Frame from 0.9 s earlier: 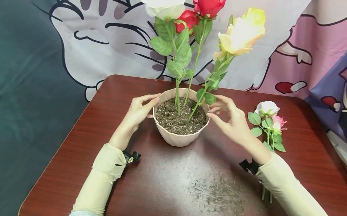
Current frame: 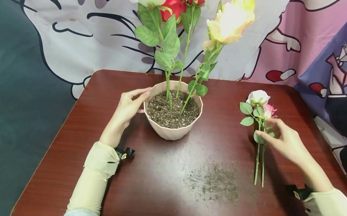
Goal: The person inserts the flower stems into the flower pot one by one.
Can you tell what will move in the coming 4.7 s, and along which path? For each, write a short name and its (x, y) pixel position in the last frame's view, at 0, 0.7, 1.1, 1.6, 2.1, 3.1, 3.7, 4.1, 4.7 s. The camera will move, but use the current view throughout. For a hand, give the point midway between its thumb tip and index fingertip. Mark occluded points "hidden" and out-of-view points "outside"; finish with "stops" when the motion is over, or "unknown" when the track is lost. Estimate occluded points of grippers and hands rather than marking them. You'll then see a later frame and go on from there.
white rose with long stem: (260, 125) (260, 126) (260, 126) (263, 126) (268, 115) (291, 80) (230, 44) (182, 47) (137, 55)
right hand: (261, 128) (258, 155) (257, 155) (258, 155) (256, 149) (233, 121) (194, 97) (166, 97) (157, 103)

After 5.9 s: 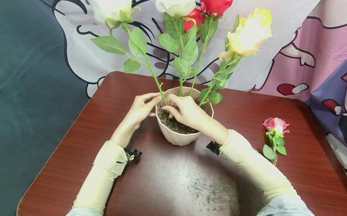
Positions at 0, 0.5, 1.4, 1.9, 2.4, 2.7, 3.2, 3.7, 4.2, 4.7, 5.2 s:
white rose with long stem: (145, 56) (146, 55) (142, 60) (133, 64) stops
pink rose with stem: (275, 147) (275, 147) (275, 147) (275, 147) (275, 147) (275, 147) (279, 148) (279, 148) (293, 146) (338, 119) outside
right hand: (165, 108) (167, 109) (166, 110) (192, 116) (269, 123) (290, 136) (279, 165) (273, 174) (281, 168) (295, 140) (262, 110)

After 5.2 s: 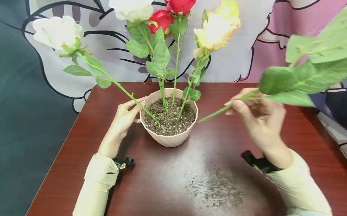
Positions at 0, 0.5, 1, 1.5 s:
pink rose with stem: (296, 78) (180, 79) (154, 84) (144, 86)
right hand: (235, 100) (172, 109) (163, 114) (161, 116)

